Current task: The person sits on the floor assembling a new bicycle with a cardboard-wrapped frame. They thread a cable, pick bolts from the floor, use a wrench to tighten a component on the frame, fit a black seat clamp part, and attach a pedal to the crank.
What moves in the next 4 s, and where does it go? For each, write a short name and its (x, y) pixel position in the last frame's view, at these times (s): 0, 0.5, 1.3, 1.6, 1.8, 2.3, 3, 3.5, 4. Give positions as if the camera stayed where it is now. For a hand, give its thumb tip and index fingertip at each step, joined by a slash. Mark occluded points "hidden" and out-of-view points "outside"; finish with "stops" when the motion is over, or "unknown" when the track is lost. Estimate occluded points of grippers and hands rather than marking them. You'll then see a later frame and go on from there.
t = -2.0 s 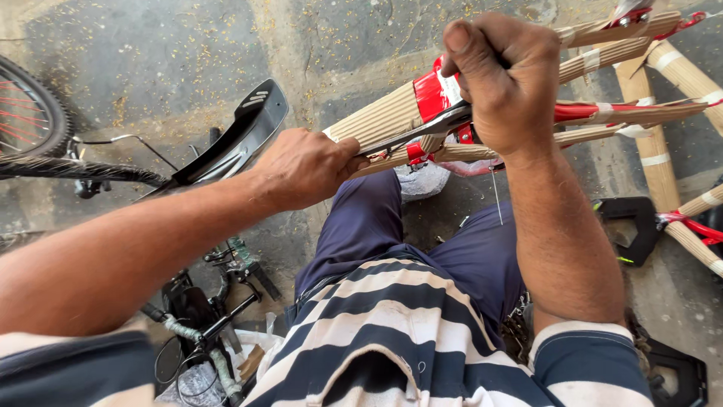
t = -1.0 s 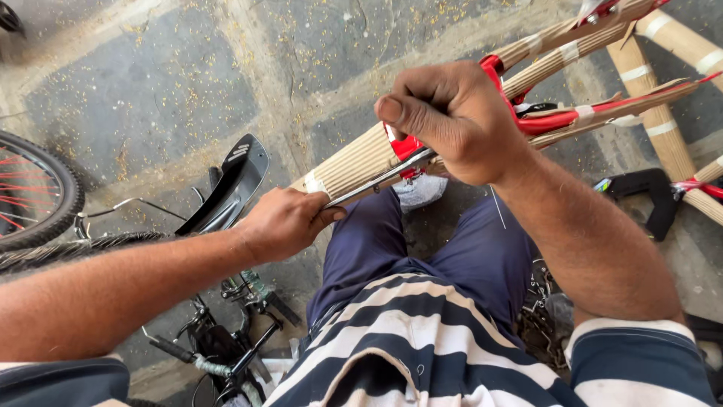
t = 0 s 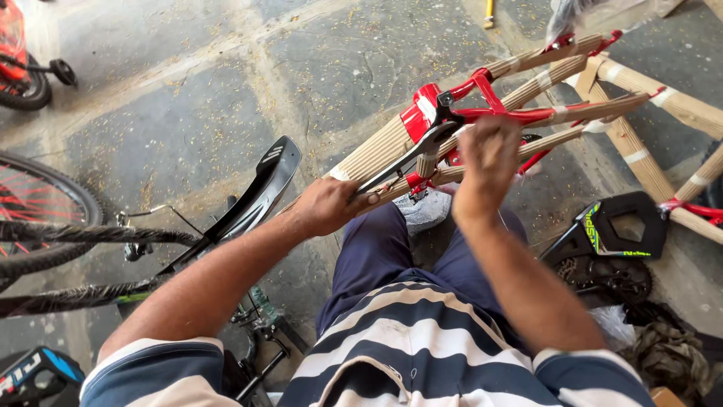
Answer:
red cardboard-wrapped bicycle frame with black fork: (387, 144) (384, 144) (383, 150) (383, 148) (384, 148) (382, 150) (384, 153) (364, 147) (349, 166)
large silver open-ended wrench: (395, 165) (393, 170) (391, 181) (388, 177) (386, 174) (393, 171) (390, 177) (373, 176) (341, 173)
left hand: (375, 200)/(354, 203) (376, 224)/(342, 217) (371, 238)/(348, 220) (379, 222)/(354, 206) (376, 208)/(350, 171) (384, 204)/(358, 146) (385, 198)/(363, 148) (357, 202)/(356, 190) (322, 200)/(321, 194)
right hand: (465, 134)/(482, 129) (389, 148)/(436, 119) (391, 157)/(441, 124) (394, 152)/(443, 121) (395, 151)/(442, 121) (393, 154)/(439, 121) (394, 156)/(446, 124) (378, 198)/(386, 186) (347, 183)/(336, 187)

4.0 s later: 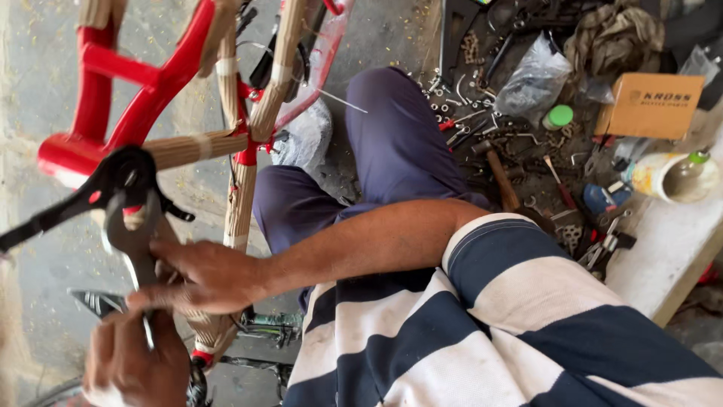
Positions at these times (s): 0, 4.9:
large silver open-ended wrench: (141, 271) (482, 150)
right hand: (141, 296)/(159, 279) (484, 246)/(494, 226)

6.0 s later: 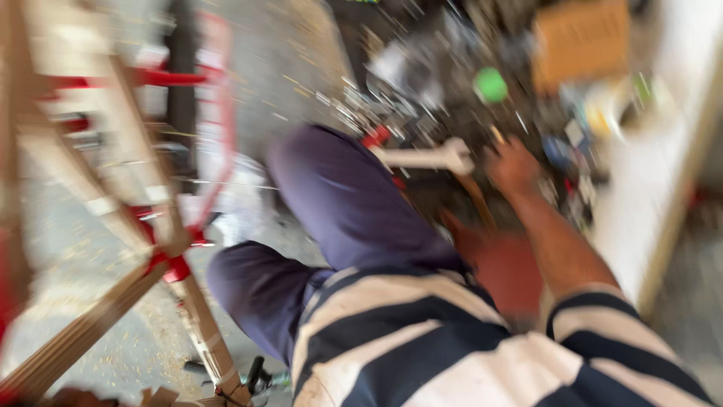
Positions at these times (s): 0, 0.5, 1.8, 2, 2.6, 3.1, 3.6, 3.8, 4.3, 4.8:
red cardboard-wrapped bicycle frame with black fork: (147, 271) (83, 385) outside outside outside (61, 363) (52, 360) (50, 364) outside outside
black bottom bracket axle: hidden hidden (148, 385) (155, 386) outside outside outside outside outside outside
left hand: (85, 329)/outside (78, 341)/outside outside/(118, 404) outside outside outside outside outside outside outside
right hand: (482, 157)/(491, 152) (483, 117)/(479, 95) (177, 370)/(147, 363) (183, 363)/(152, 364) (104, 376)/(92, 357) outside outside outside outside (204, 386)/(162, 372)

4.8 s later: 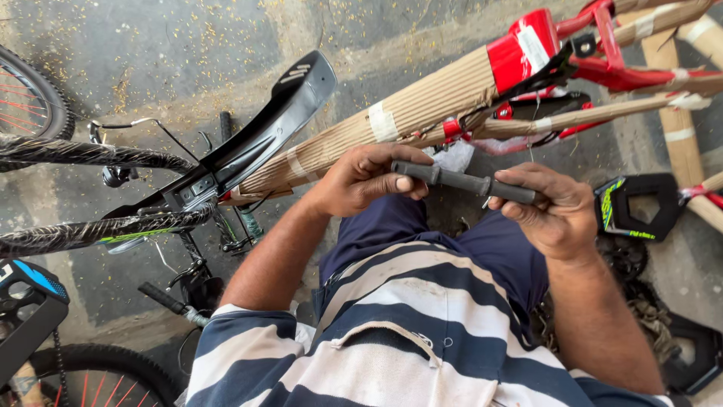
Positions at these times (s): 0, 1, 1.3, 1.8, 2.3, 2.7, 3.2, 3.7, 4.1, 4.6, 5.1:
black bottom bracket axle: (463, 182) (457, 188) (466, 184) (482, 160) (459, 170) (481, 176) (453, 147) outside outside outside (483, 5)
left hand: (407, 182)/(426, 159) (410, 200)/(431, 172) (418, 198)/(438, 169) (442, 197)/(450, 170) (430, 163)/(438, 144) (433, 194)/(451, 167) (407, 130)/(421, 120) outside outside outside outside
right hand: (508, 209)/(507, 175) (506, 217)/(496, 182) (513, 209)/(501, 177) (492, 176)/(491, 145) (470, 199)/(472, 171) (512, 189)/(516, 168) (502, 178)/(506, 145) (581, 41)/(591, 20) (580, 49)/(592, 32) (585, 48)/(597, 32) (588, 49)/(595, 31)

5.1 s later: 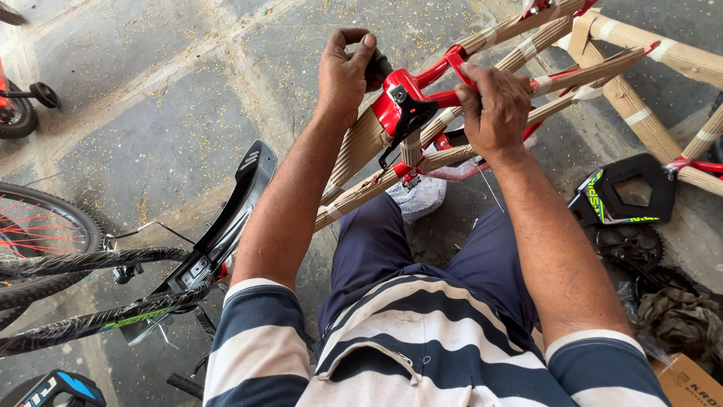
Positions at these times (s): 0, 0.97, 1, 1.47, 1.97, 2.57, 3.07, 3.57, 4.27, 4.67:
red cardboard-wrapped bicycle frame with black fork: (365, 136) (371, 127) (371, 128) (371, 133) (308, 154) (296, 149) (326, 165) (346, 154) (364, 131) (364, 131)
black bottom bracket axle: (386, 70) (411, 91) (411, 91) (415, 99) (357, 134) (344, 133) (388, 132) (415, 113) stops
round metal bearing cup: hidden hidden hidden hidden hidden hidden hidden (566, 227) (458, 216) (435, 217)
left hand: (371, 37)/(370, 37) (390, 52)/(385, 53) (392, 52)/(385, 52) (407, 60)/(390, 51) (303, 124)/(296, 130) (272, 134)/(272, 144) (297, 127)/(313, 138) (315, 120)/(314, 115) (430, 223)/(418, 214) (437, 235)/(424, 196)
right hand: (457, 83)/(463, 67) (467, 98)/(488, 69) (472, 103)/(495, 75) (537, 224)/(557, 217) (505, 316)/(518, 309) (497, 306)/(502, 304) (510, 247)/(518, 249) (587, 228)/(561, 215) (478, 209)/(462, 199) (456, 208)/(444, 197)

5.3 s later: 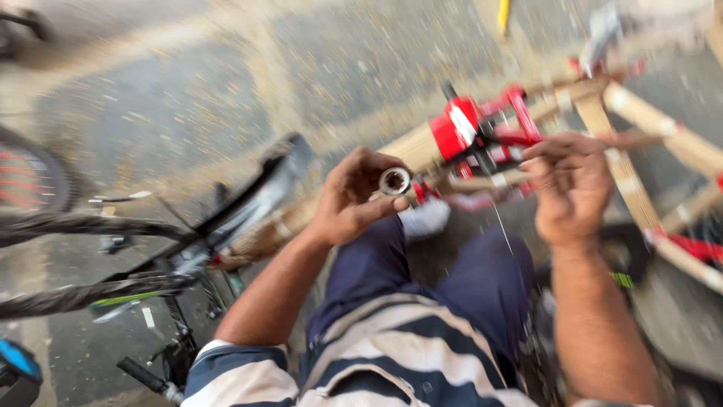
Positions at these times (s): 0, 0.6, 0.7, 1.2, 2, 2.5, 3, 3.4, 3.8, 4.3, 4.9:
round metal bearing cup: (394, 181) (419, 73) (428, 73) (445, 87) (447, 95) (448, 95) (444, 94) (444, 94) (444, 95) (448, 88) (450, 91)
left hand: (402, 203)/(400, 167) (423, 58)/(436, 57) (429, 63)/(441, 66) (448, 71)/(455, 81) (466, 84)/(471, 92) (482, 82)/(453, 101) (474, 80)/(448, 103) (461, 84)/(467, 95) (462, 83)/(466, 94) (447, 94)/(470, 76) (440, 93)/(460, 63)
right hand: (534, 161)/(551, 145) (497, 82)/(513, 68) (496, 87)/(514, 73) stops

